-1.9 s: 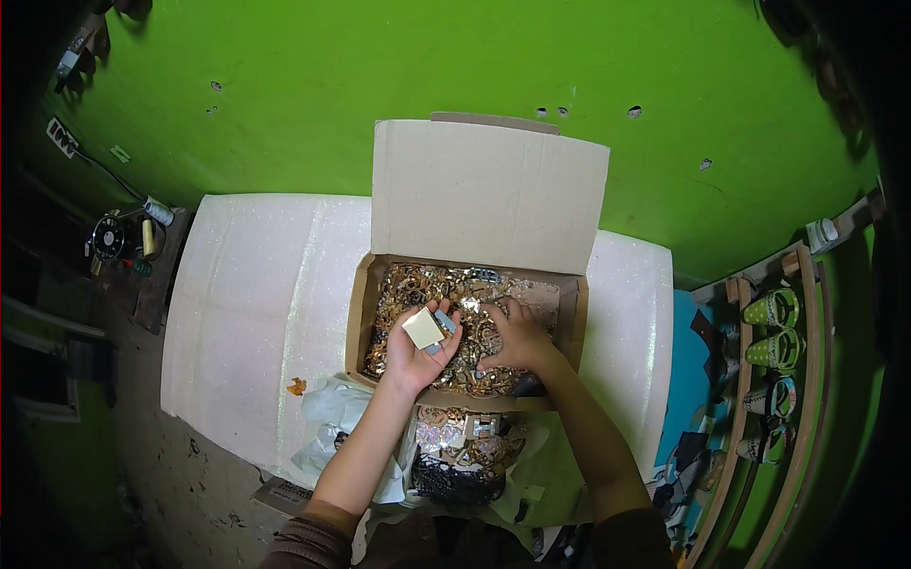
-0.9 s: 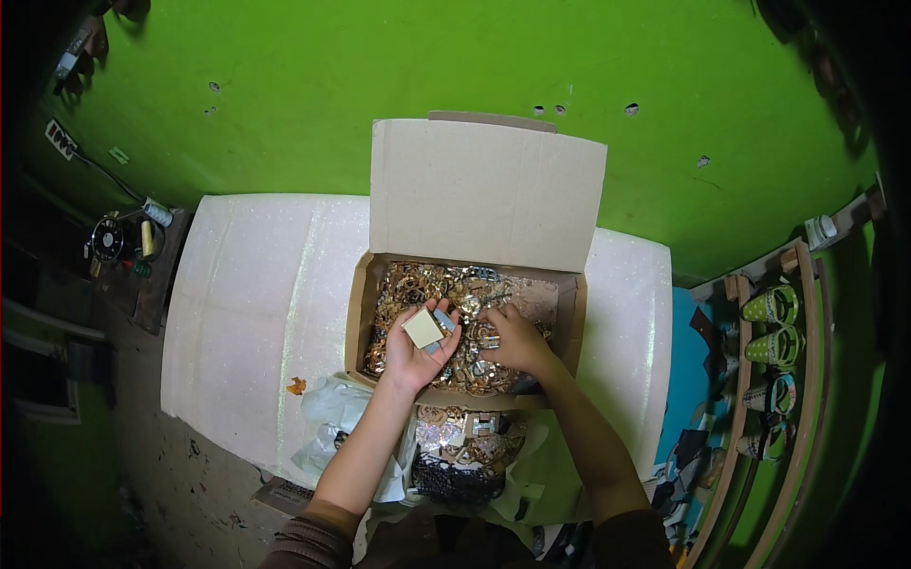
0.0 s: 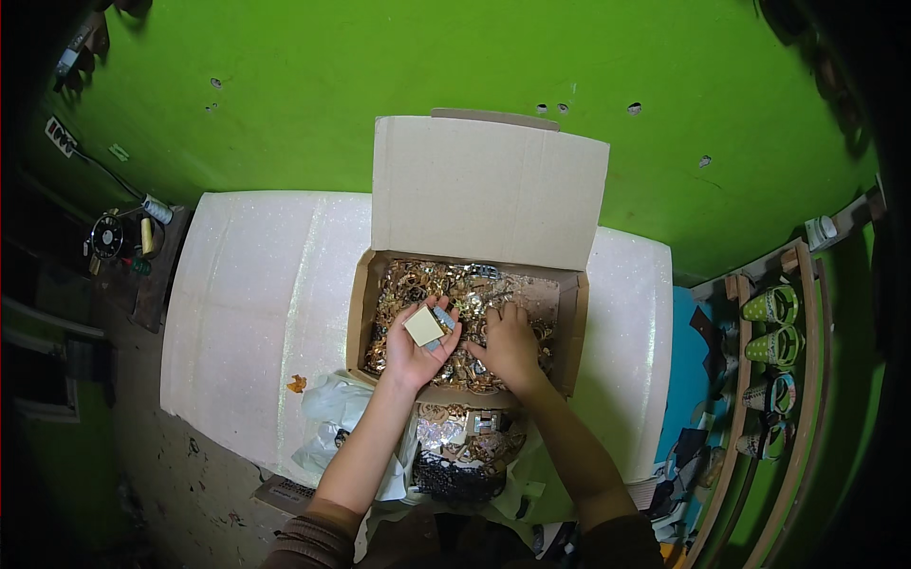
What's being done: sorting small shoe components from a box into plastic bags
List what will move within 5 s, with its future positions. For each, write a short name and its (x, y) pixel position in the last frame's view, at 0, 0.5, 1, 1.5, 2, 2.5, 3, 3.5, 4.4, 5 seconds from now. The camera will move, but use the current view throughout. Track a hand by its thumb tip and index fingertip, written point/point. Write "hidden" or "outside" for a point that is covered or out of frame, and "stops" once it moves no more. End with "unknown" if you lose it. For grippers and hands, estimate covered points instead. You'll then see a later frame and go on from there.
flat square gold plates: (426, 327) (427, 328) (426, 328) (426, 328) (426, 328) (426, 328) (445, 325) (440, 320) (430, 309) (433, 314)
bunch of gold buckles and rings: hidden hidden hidden hidden hidden hidden (480, 312) (432, 335) stops
left hand: (416, 306)/(430, 299) (416, 307)/(432, 301) (417, 306)/(431, 298) (417, 306)/(432, 300) (417, 306)/(431, 297) (416, 307)/(432, 299) (428, 309)/(450, 302) (427, 307)/(450, 296) (415, 303)/(434, 291) (420, 305)/(438, 296)
right hand: (473, 344)/(493, 317) (499, 328)/(498, 310) (467, 360)/(487, 310) (473, 348)/(492, 308) (473, 354)/(490, 317) (484, 342)/(490, 315) (474, 328)/(475, 303) (431, 349)/(435, 316) (497, 384)/(482, 330) (517, 387)/(499, 346)

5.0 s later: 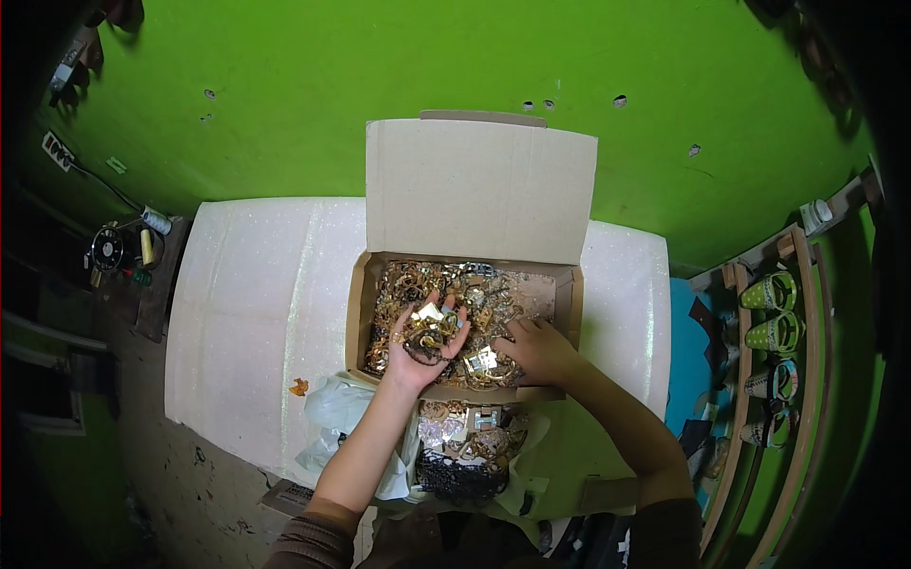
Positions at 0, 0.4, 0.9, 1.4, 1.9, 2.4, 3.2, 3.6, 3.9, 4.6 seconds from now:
right hand: (517, 383)/(497, 342) (512, 374)/(496, 359) (500, 364)/(472, 345) (509, 380)/(473, 338) (510, 378)/(476, 334) (507, 368)/(509, 360) (530, 305)/(530, 301) (530, 300)/(528, 296) (520, 313)/(519, 316) (475, 359)/(485, 341)

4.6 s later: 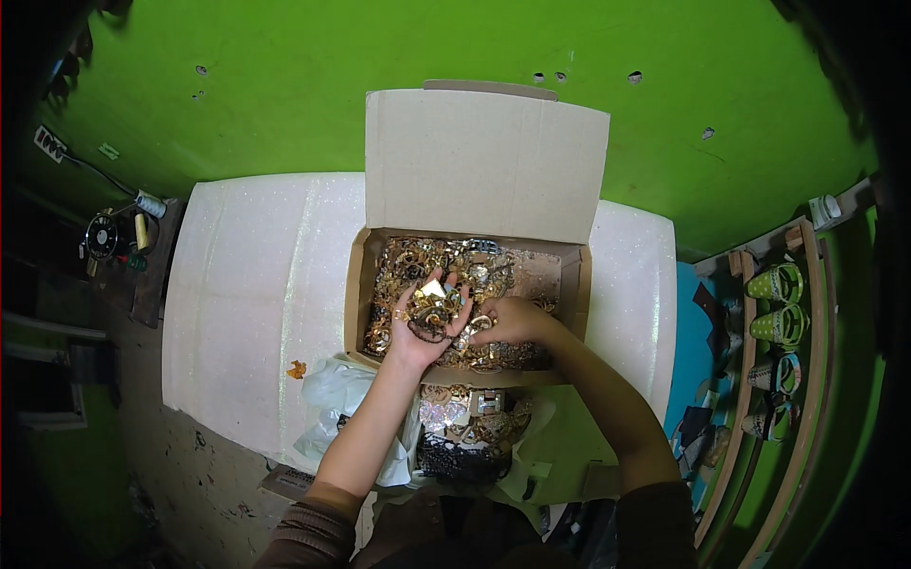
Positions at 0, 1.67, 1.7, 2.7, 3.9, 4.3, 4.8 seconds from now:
bunch of gold buckles and rings: (433, 313) (453, 306) (453, 306) (454, 312) (344, 347) (343, 354) (348, 364)
silver oval ornament: hidden (474, 274) (475, 274) (477, 281) (387, 430) (377, 433) (364, 436)
left hand: (421, 282)/(437, 271) (436, 275)/(460, 267) (436, 275)/(459, 266) (434, 280)/(459, 270) (318, 317)/(335, 298) (320, 326)/(336, 307) (328, 336)/(347, 322)
right hand: (478, 340)/(488, 321) (483, 285)/(466, 266) (486, 283)/(468, 265) (496, 274)/(493, 264) (392, 427)/(389, 417) (376, 443)/(366, 432) (391, 433)/(389, 424)

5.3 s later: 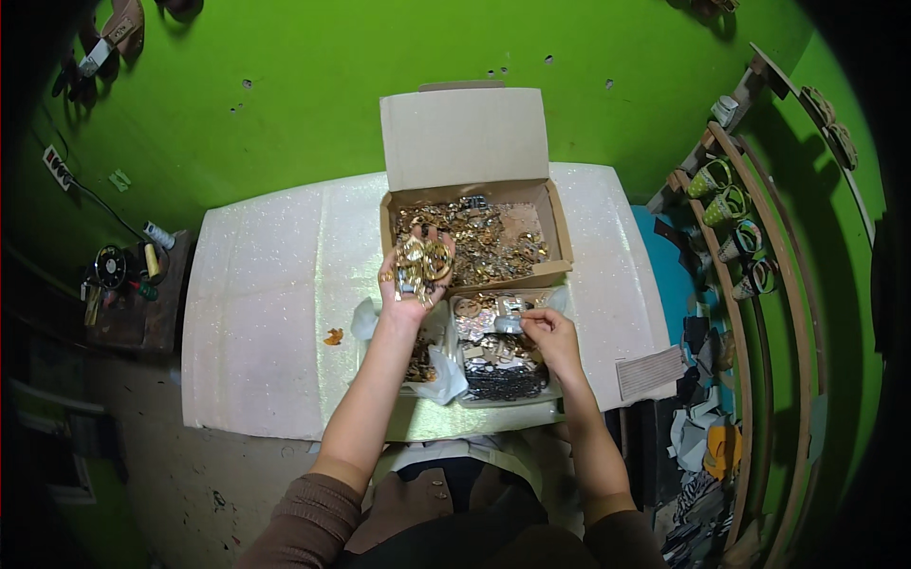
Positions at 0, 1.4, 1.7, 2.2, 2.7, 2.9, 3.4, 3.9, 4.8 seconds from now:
bunch of gold buckles and rings: (420, 267) (443, 241) (450, 241) (442, 251) (443, 265) (440, 265) (434, 239) (433, 252) (439, 271)
small gold ornament: hidden hidden hidden (472, 236) (487, 237) (494, 237) (509, 238) (498, 310) hidden
left hand: (402, 243)/(416, 227) (419, 233)/(431, 224) (424, 234)/(437, 224) (422, 243)/(439, 226) (422, 255)/(441, 234) (419, 255)/(435, 234) (416, 231)/(424, 213) (413, 241)/(419, 221) (418, 265)/(429, 246)
right hand: (521, 323)/(520, 317) (459, 247)/(464, 238) (461, 245)/(468, 238) (475, 233)/(466, 235) (455, 259)/(449, 242) (455, 261)/(449, 251) (515, 235)/(507, 234) (506, 302)/(495, 299) (460, 297)/(463, 284)

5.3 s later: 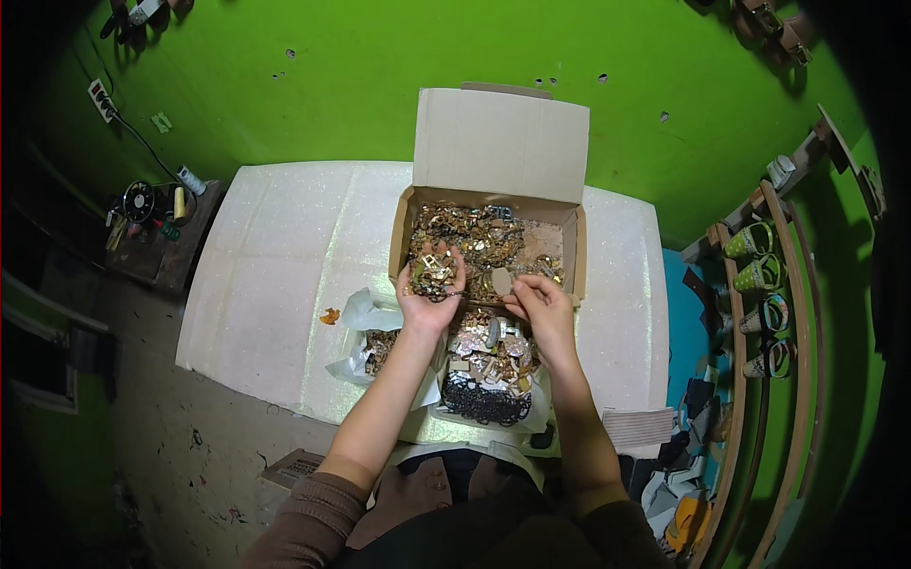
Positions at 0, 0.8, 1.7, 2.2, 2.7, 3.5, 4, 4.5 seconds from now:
bunch of gold buckles and rings: (434, 275) (432, 273) (431, 275) (427, 306) (402, 349) (410, 356) (435, 344) (444, 280)
round gold ornament: (501, 280) (480, 307) hidden hidden hidden hidden hidden hidden
left hand: (413, 263)/(428, 244) (412, 260)/(427, 243) (411, 263)/(425, 244) (405, 286)/(425, 269) (383, 330)/(402, 313) (397, 337)/(417, 326) (420, 321)/(442, 310) (429, 258)/(454, 252)
right hand: (516, 285)/(512, 281) (480, 318)/(487, 300) (459, 314)/(459, 301) (442, 299)/(432, 291) (483, 361)/(478, 356) (496, 409)/(494, 402) (466, 348)/(467, 336) (455, 276)/(460, 258)

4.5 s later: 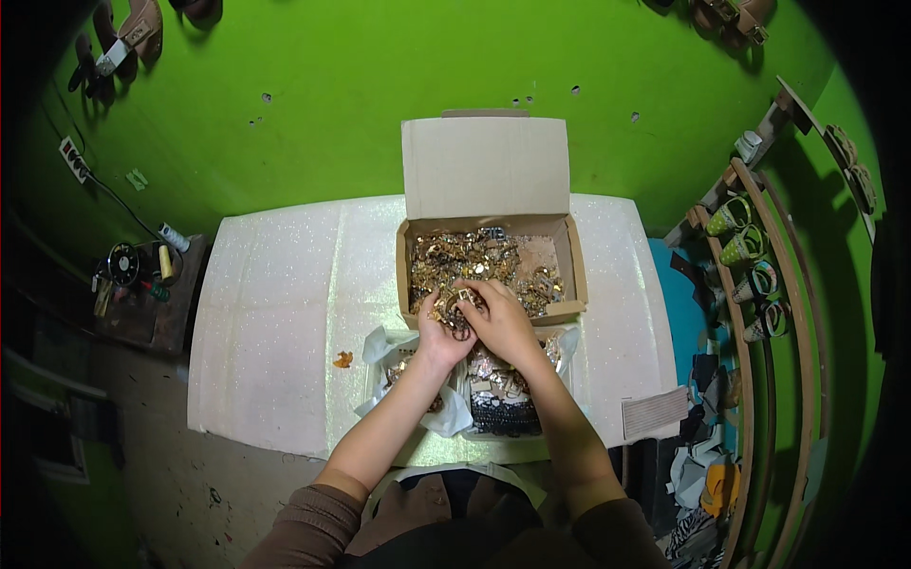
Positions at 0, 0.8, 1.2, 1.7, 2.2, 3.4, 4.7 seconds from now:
flat square gold plates: hidden (454, 280) (452, 284) (451, 288) (455, 285) (457, 299) (438, 310)
small shiny rectangular buckle: hidden (479, 272) (491, 270) (499, 281) (496, 271) (522, 312) (488, 371)
left hand: (436, 288)/(459, 279) (442, 263)/(459, 263) (438, 268)/(458, 267) (437, 275)/(458, 275) (438, 276)/(456, 268) (443, 289)/(458, 277) (424, 296)/(442, 285)
right hand: (468, 303)/(469, 284) (477, 276)/(481, 268) (488, 275)/(492, 267) (501, 274)/(503, 268) (500, 260)/(501, 256) (526, 310)/(526, 302) (499, 371)/(488, 362)

